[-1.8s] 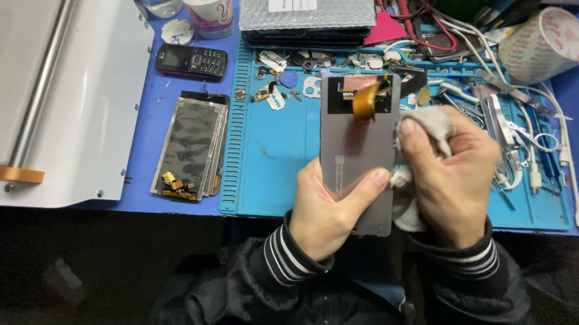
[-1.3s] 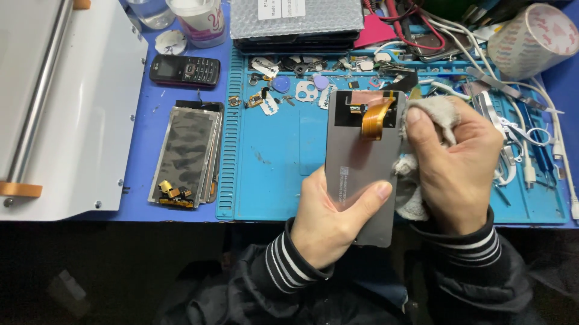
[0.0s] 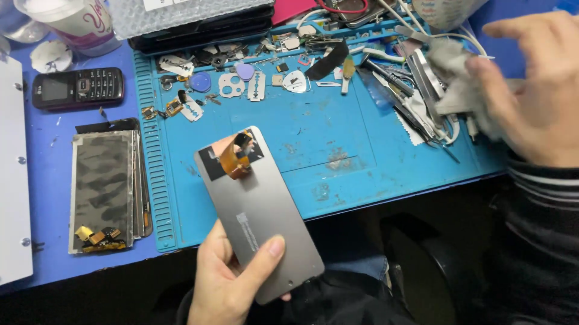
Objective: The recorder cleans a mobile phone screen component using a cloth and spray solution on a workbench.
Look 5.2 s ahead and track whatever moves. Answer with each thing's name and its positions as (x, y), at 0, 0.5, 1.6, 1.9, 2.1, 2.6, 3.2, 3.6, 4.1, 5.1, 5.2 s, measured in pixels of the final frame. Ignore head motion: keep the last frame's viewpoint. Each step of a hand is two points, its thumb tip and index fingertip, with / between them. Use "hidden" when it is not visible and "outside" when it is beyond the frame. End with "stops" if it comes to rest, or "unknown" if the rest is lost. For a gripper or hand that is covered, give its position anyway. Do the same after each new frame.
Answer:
phone screen panel with orange flex cable: (259, 215) (310, 240) (317, 226) (320, 227) (322, 228) (317, 214) (304, 205) (311, 199) (307, 199) stops
black tweezers: hidden hidden hidden hidden (428, 209) (379, 200) (374, 163) (357, 166) (362, 189) (341, 169) (336, 168)
left hand: (277, 247)/(268, 215) (315, 264)/(315, 257) (319, 235)/(314, 248) (318, 237)/(332, 219) (321, 236)/(334, 217) (335, 260)/(341, 239) (314, 213)/(319, 201) (312, 205)/(317, 198) (307, 202)/(316, 196) (308, 196)/(310, 202) (307, 197)/(308, 202)
right hand: (478, 62)/(492, 34) (447, 125)/(443, 101) unknown

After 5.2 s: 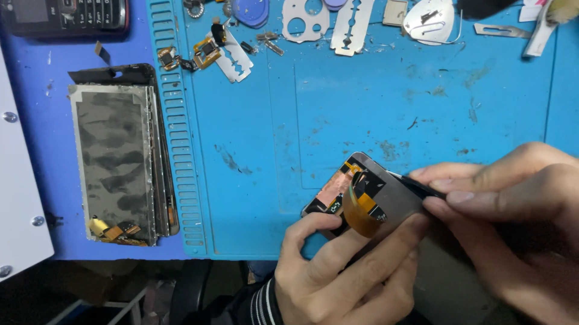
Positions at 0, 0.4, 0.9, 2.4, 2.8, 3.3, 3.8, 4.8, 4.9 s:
black tweezers: (475, 206) (482, 214) (483, 206) (484, 208) (479, 208) (480, 210) (480, 207) (465, 206) (461, 205)
left hand: (411, 246)/(412, 261) (410, 253)/(412, 263) (407, 255)/(414, 263) (408, 250)/(411, 262) (407, 252)/(410, 263) (405, 252)/(411, 262) (408, 256)/(412, 264) stops
right hand: (443, 213)/(473, 200) (439, 219)/(472, 215) (449, 200)/(488, 191) (448, 214)/(482, 197) (443, 212)/(476, 198) (439, 212)/(465, 206) (445, 210)/(482, 199) (430, 210)/(462, 214) (429, 213)/(458, 214)

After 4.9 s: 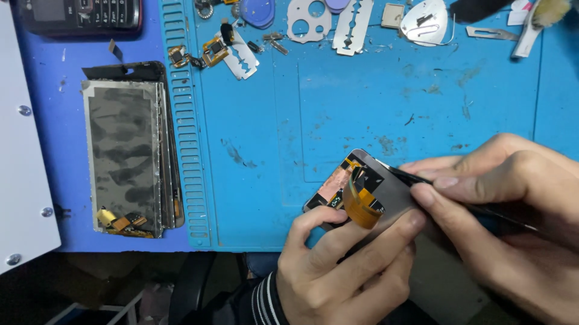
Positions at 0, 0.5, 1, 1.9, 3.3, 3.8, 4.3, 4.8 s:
black tweezers: (457, 195) (471, 192) (472, 198) (476, 205) (469, 196) (470, 203) (480, 201) (468, 199)
left hand: (405, 246)/(407, 256) (405, 248)/(409, 254) (403, 251)/(406, 258) (401, 254)/(408, 257) (400, 253)/(406, 258) (401, 253)/(406, 259) (399, 252)/(404, 258) (399, 259)/(406, 260)
right hand: (426, 204)/(454, 203) (440, 199)/(474, 191) (417, 190)/(454, 203) (412, 190)/(446, 206) (415, 187)/(452, 202) (426, 203)/(462, 214) (425, 195)/(462, 193) (413, 194)/(445, 206)

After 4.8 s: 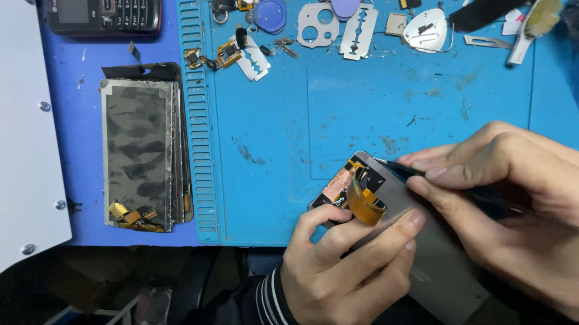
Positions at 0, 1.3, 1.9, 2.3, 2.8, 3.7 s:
phone screen panel with orange flex cable: (403, 236) (404, 235) (400, 242) (379, 210) (374, 211) (262, 101)
black tweezers: (470, 190) (467, 193) (473, 206) (471, 199) (451, 188) outside
left hand: (405, 249)/(412, 250) (406, 247)/(413, 250) (406, 250)/(413, 252) (402, 212)/(404, 212) (398, 222)/(409, 223) (263, 136)/(190, 19)
right hand: (417, 187)/(449, 197) (419, 189)/(450, 199) (418, 197)/(439, 206) (418, 192)/(445, 208) (406, 185)/(427, 193) (553, 173)/(525, 148)

